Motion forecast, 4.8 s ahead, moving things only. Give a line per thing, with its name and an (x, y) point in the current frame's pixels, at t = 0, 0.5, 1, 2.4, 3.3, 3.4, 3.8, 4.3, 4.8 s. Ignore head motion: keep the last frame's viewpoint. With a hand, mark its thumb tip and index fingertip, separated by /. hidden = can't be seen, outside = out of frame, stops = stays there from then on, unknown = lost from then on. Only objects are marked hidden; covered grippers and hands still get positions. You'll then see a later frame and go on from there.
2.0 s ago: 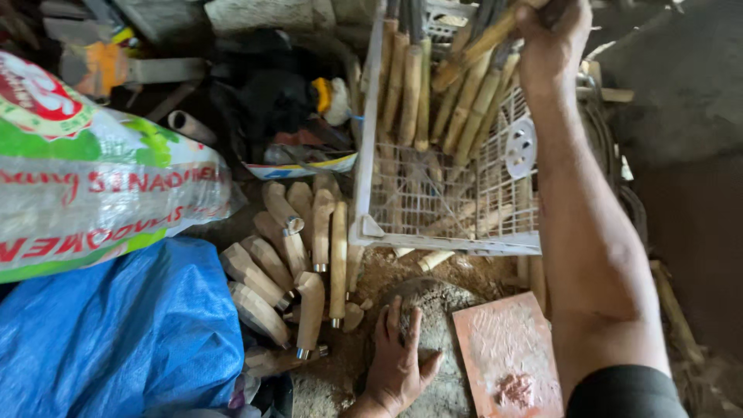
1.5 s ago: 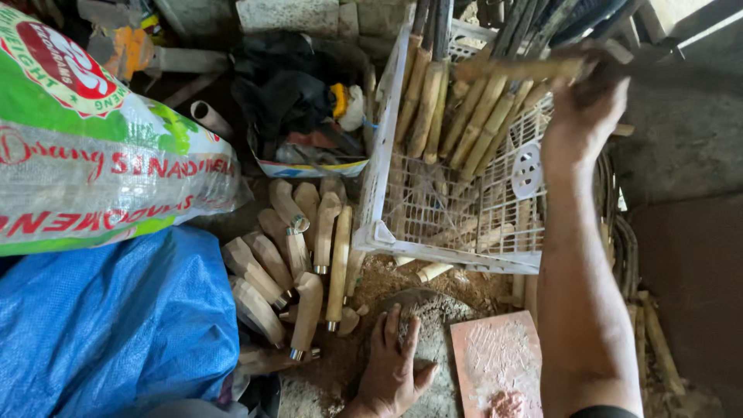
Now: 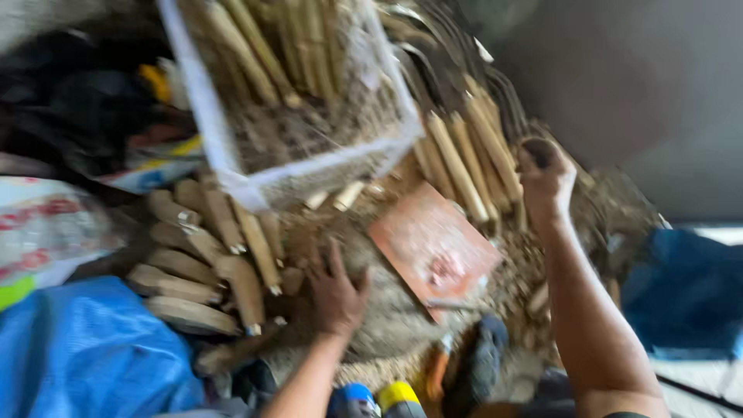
greenish wooden handle with metal ferrule: hidden hidden hidden (398, 396) outside outside outside outside outside
curved steel sickle blade: hidden hidden hidden (395, 379) (439, 370) (411, 414) outside outside outside
large knife with orange handle: (447, 343) (447, 343) (447, 343) (447, 343) (511, 325) (541, 331) (462, 394) outside outside
left hand: (371, 269)/(329, 236) (361, 271)/(326, 240) (362, 274)/(325, 242) (346, 292)/(389, 289) outside/(436, 373) outside/(420, 384) outside/(429, 376) outside outside
right hand: (522, 153)/(522, 145) (547, 218)/(548, 213) (519, 183)/(538, 187) (385, 394)/(385, 371) (456, 346)/(467, 335) (465, 363)/(475, 355) outside outside outside

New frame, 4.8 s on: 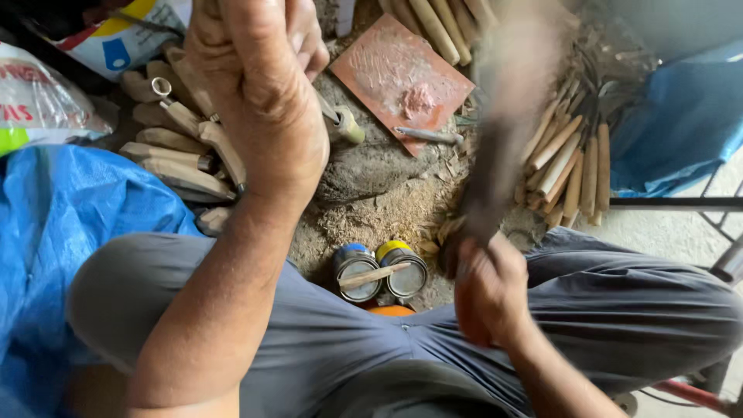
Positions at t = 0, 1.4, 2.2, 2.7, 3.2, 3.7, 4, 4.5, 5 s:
greenish wooden handle with metal ferrule: (349, 127) (445, 135) (400, 168) (370, 164) (368, 153) (379, 158) (380, 158) (372, 159) (380, 123)
curved steel sickle blade: (319, 99) hidden (331, 89) stops
large knife with orange handle: (493, 174) (493, 148) stops
small metal putty spatula: (428, 135) (428, 135) (428, 135) (421, 136) (441, 124) (428, 119) (427, 119) (425, 136) (437, 118)
left hand: outside/(286, 34) outside/(278, 37) (364, 131)/(355, 106) (377, 156)/(369, 147) (381, 138)/(371, 135) (395, 147)/(387, 149) (396, 145)/(390, 140) (390, 143)/(386, 141) (392, 144)/(388, 110)
right hand: (467, 238)/(455, 235) (453, 126)/(455, 107) (399, 150)/(403, 129) (429, 131)/(433, 117) (447, 131)/(450, 120) (447, 123)/(430, 115) (443, 121)/(428, 116) (439, 142)/(428, 134) (444, 141)/(446, 112)

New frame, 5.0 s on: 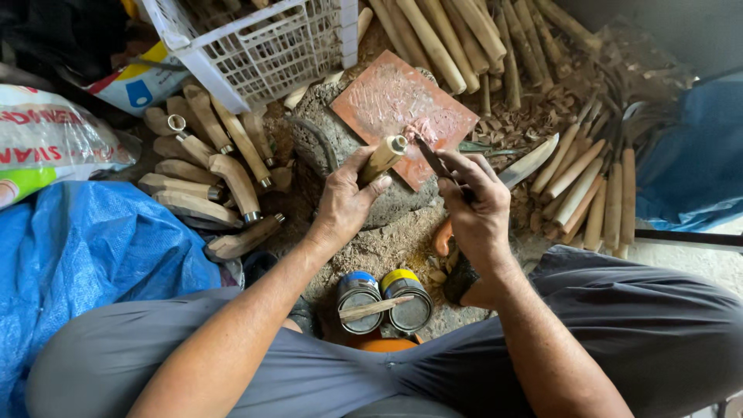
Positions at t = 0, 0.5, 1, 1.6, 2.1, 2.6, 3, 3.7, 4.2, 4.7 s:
greenish wooden handle with metal ferrule: (380, 161) (377, 159) (343, 135) (370, 143) (375, 135) (377, 129) (375, 128) (376, 127) (371, 120) (386, 138)
small metal putty spatula: (433, 160) (428, 166) (469, 165) (460, 146) (448, 154) (444, 156) (452, 156) (448, 149) (445, 148) (434, 129)
left hand: (391, 181)/(387, 148) (386, 177)/(381, 144) (369, 153)/(360, 149) (398, 157)/(392, 140) (402, 150)/(392, 137) (400, 144)/(392, 128) (402, 143)/(391, 125) (402, 143)/(392, 124) (391, 136)/(381, 118) (390, 159)/(385, 126)
right hand: (442, 182)/(442, 154) (442, 187)/(432, 167) (492, 175)/(473, 167) (476, 159)/(463, 148) (464, 169)/(451, 154) (467, 169)/(456, 156) (460, 169)/(458, 153) (460, 157)/(452, 153) (452, 157)/(447, 144) (454, 151)/(450, 127)

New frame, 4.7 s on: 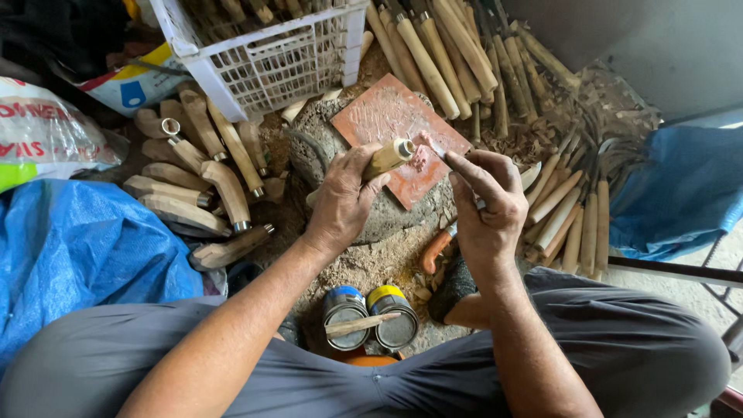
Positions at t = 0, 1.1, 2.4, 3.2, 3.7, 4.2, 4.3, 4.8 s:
greenish wooden handle with metal ferrule: (387, 159) (385, 151) (388, 177) (364, 161) (369, 165) (361, 155) (369, 159) (385, 174)
small metal putty spatula: (446, 158) (378, 202) (418, 195) (439, 171) (440, 174) (432, 160) (428, 169) (431, 199)
left hand: (389, 179)/(387, 147) (380, 164)/(380, 151) (398, 184)/(393, 179) (397, 174)/(385, 164) (399, 181)/(388, 170) (383, 165)/(377, 153) (390, 169)/(383, 159) (402, 183)/(397, 174)
right hand: (453, 176)/(451, 154) (425, 199)/(413, 187) (440, 203)/(443, 181) (453, 178)/(447, 172) (447, 184)/(441, 176) (443, 181)/(446, 162) (439, 189)/(442, 167) (422, 199)/(423, 174)

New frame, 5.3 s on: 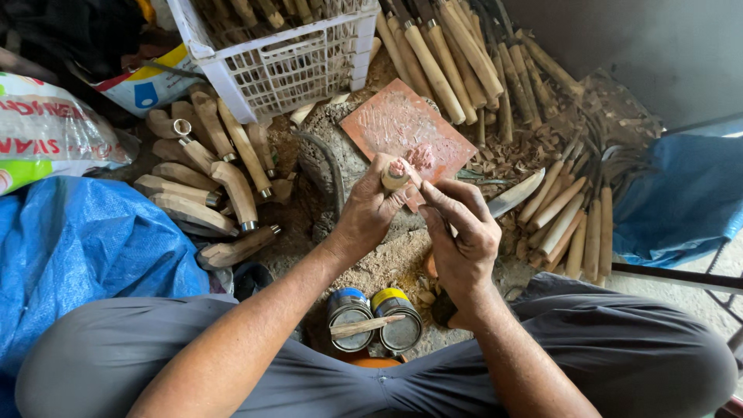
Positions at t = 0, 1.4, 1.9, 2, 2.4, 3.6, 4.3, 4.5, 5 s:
greenish wooden handle with metal ferrule: (394, 176) (276, 174) (279, 169) (280, 183) (294, 212) (382, 234) (407, 216) (409, 220) (410, 221)
curved steel sickle blade: (332, 163) (332, 163) (332, 163) (332, 163) (347, 206) (670, 257) (586, 282) (556, 273) (512, 246)
left hand: (412, 185)/(406, 171) (303, 162)/(278, 145) (302, 173)/(280, 157) (307, 179)/(287, 159) (314, 205)/(296, 180) (389, 209)/(403, 193) (422, 229)/(417, 215) stops
right hand: (422, 209)/(425, 185) (424, 182)/(422, 170) (336, 228)/(352, 191) (343, 220)/(351, 181) (357, 222)/(367, 198) (588, 220)/(583, 210) (557, 256)/(558, 236) (536, 248)/(538, 230) (503, 236)/(506, 221)

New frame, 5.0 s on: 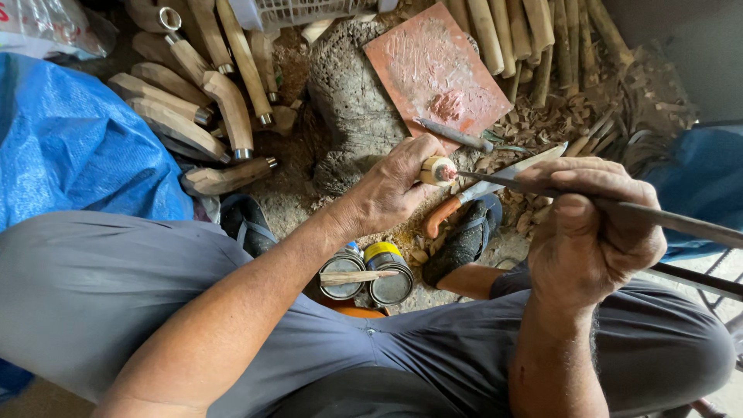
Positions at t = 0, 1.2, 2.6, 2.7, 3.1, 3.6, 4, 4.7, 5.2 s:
greenish wooden handle with metal ferrule: (434, 171) (447, 175) (406, 174) (407, 175) (409, 187) (431, 195) (432, 200) (430, 202) (421, 184)
curved steel sickle blade: (644, 215) (684, 286) (690, 253) (690, 257) (668, 302) (706, 226) (690, 215) (691, 210) outside
left hand: (443, 184)/(439, 167) (452, 195)/(453, 180) (436, 199)/(452, 157) (435, 199)/(450, 161) (443, 210)/(443, 189) (464, 224)/(452, 217) (462, 232)/(443, 224) (455, 228)/(439, 220) (441, 205)/(427, 202)
right hand: (572, 202)/(573, 185) (612, 252)/(610, 227) (628, 230)/(624, 213) (624, 228)/(621, 211) (549, 229)/(554, 220) (660, 199)/(635, 202) (641, 188)/(613, 191) (627, 188)/(611, 187) (640, 237)/(638, 225)

